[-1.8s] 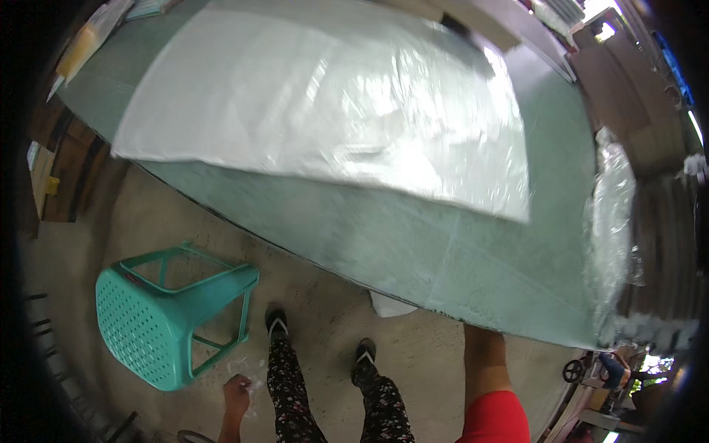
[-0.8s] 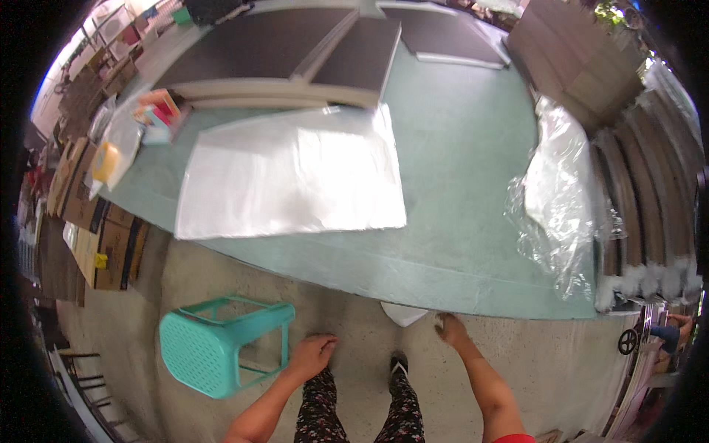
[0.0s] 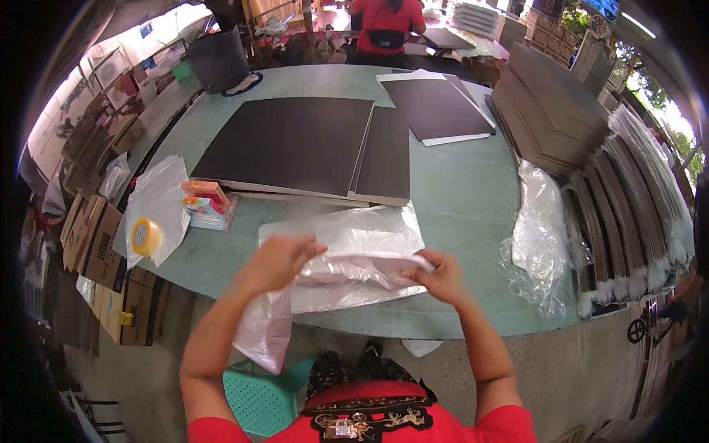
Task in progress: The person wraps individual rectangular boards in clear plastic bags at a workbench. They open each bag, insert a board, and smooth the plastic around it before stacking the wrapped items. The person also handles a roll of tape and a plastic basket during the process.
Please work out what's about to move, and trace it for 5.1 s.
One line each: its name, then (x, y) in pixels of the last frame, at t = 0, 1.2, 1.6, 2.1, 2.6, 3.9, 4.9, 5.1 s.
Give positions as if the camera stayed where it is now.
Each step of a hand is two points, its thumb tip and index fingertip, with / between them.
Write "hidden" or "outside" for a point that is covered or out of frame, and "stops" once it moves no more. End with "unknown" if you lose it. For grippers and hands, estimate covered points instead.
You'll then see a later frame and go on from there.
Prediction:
pack of clear plastic bags: (321, 282) (353, 285) (356, 284) (354, 287) (343, 283) (338, 275) (317, 277) (327, 272)
left hand: (322, 253)/(312, 257) (286, 254)/(289, 248) (314, 279)/(307, 268) (314, 276)/(304, 267) (294, 275)/(291, 276) (307, 277)/(301, 276) (281, 245)/(274, 249) (274, 225)/(267, 232)
right hand: (403, 271)/(407, 262) (321, 259)/(320, 243) (310, 247)/(320, 232) (314, 241)/(322, 240) (309, 238)/(315, 236) (314, 219)/(319, 228) (275, 279)/(289, 285) (284, 293)/(296, 296)

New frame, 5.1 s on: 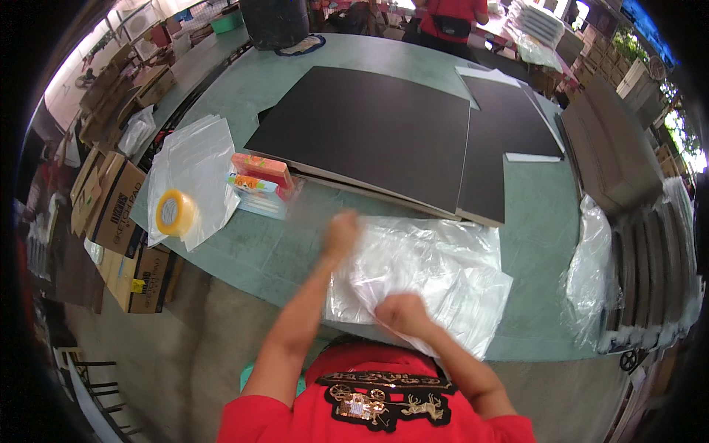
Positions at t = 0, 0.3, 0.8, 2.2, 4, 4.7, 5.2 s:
pack of clear plastic bags: (419, 288) (388, 285) (391, 287) (420, 299) (399, 295) (383, 270) (328, 250)
thin transparent plastic wrapper: hidden hidden hidden hidden hidden (503, 312) (519, 313)
left hand: (355, 220)/(344, 226) (321, 223)/(309, 222) (324, 257)/(313, 254) (371, 269)/(356, 273) (297, 242)/(294, 240) (288, 229)/(281, 235) (459, 319)/(476, 285)
right hand: (374, 310)/(385, 313) (423, 295)/(426, 276) (482, 284)/(485, 282) (393, 264)/(394, 274) (486, 281)/(486, 269) (541, 287)/(530, 293) (586, 288)/(579, 281)

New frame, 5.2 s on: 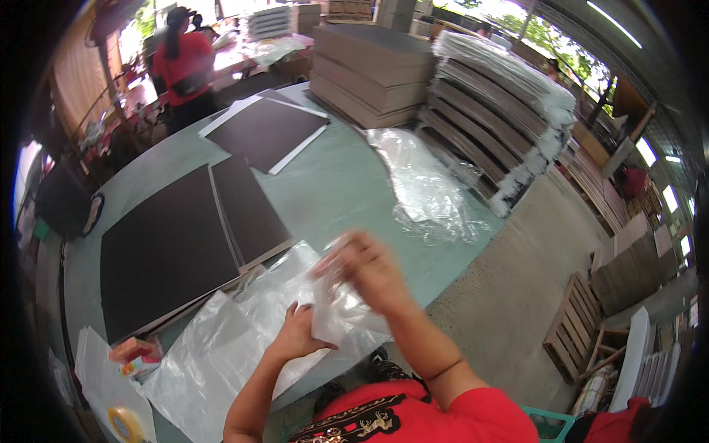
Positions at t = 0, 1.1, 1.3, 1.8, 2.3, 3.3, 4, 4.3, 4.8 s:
thin transparent plastic wrapper: (346, 305) (444, 222) (417, 255) (454, 297) (429, 281) (475, 211) (436, 220) (447, 218) (459, 254)
crumpled bundle of white plastic: (419, 179) (419, 179) (408, 179) (388, 195) (377, 184) (377, 184) (380, 182) (394, 141) (390, 198)
left hand: (324, 339)/(310, 305) (408, 272)/(404, 265) (423, 284)/(425, 272) (448, 278)/(438, 274) (398, 244)/(397, 232) (445, 204)/(450, 203) (371, 228)/(362, 210) (420, 124)/(408, 117) (440, 244)/(431, 224)
right hand: (356, 248)/(347, 248) (451, 167)/(447, 167) (404, 208)/(393, 197) (417, 245)/(415, 238) (484, 246)/(484, 231) (457, 260)/(453, 240) (433, 260)/(430, 247) (445, 236)/(446, 208) (476, 226)/(472, 216)

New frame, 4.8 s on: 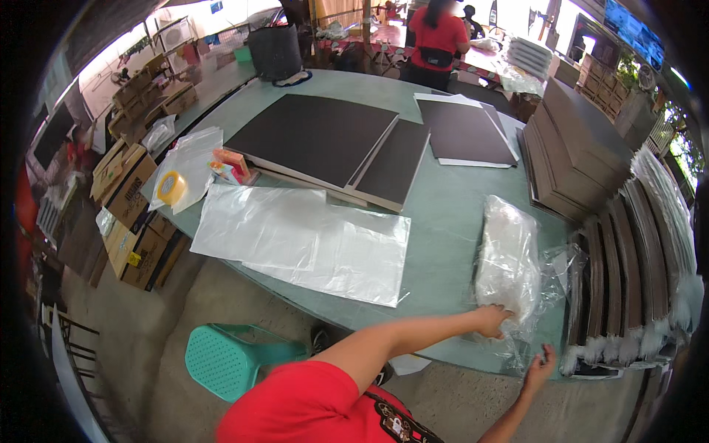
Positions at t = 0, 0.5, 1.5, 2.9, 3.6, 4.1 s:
flat stack of clear plastic bags: (343, 257) (343, 257) (343, 257) (343, 257) (363, 270) (364, 276)
pack of clear plastic bags: (260, 226) (254, 221) (261, 224) (233, 172) stops
left hand: (499, 336)/(511, 314) (274, 235)/(287, 213) (274, 267)/(268, 248) (229, 165)/(230, 173) (277, 243)/(281, 222) (312, 238)/(319, 232)
right hand: (537, 357)/(544, 346) (324, 281)/(324, 263) (299, 286)/(303, 270) (234, 187)/(250, 182) (370, 270)/(407, 267) (441, 290)/(449, 291)

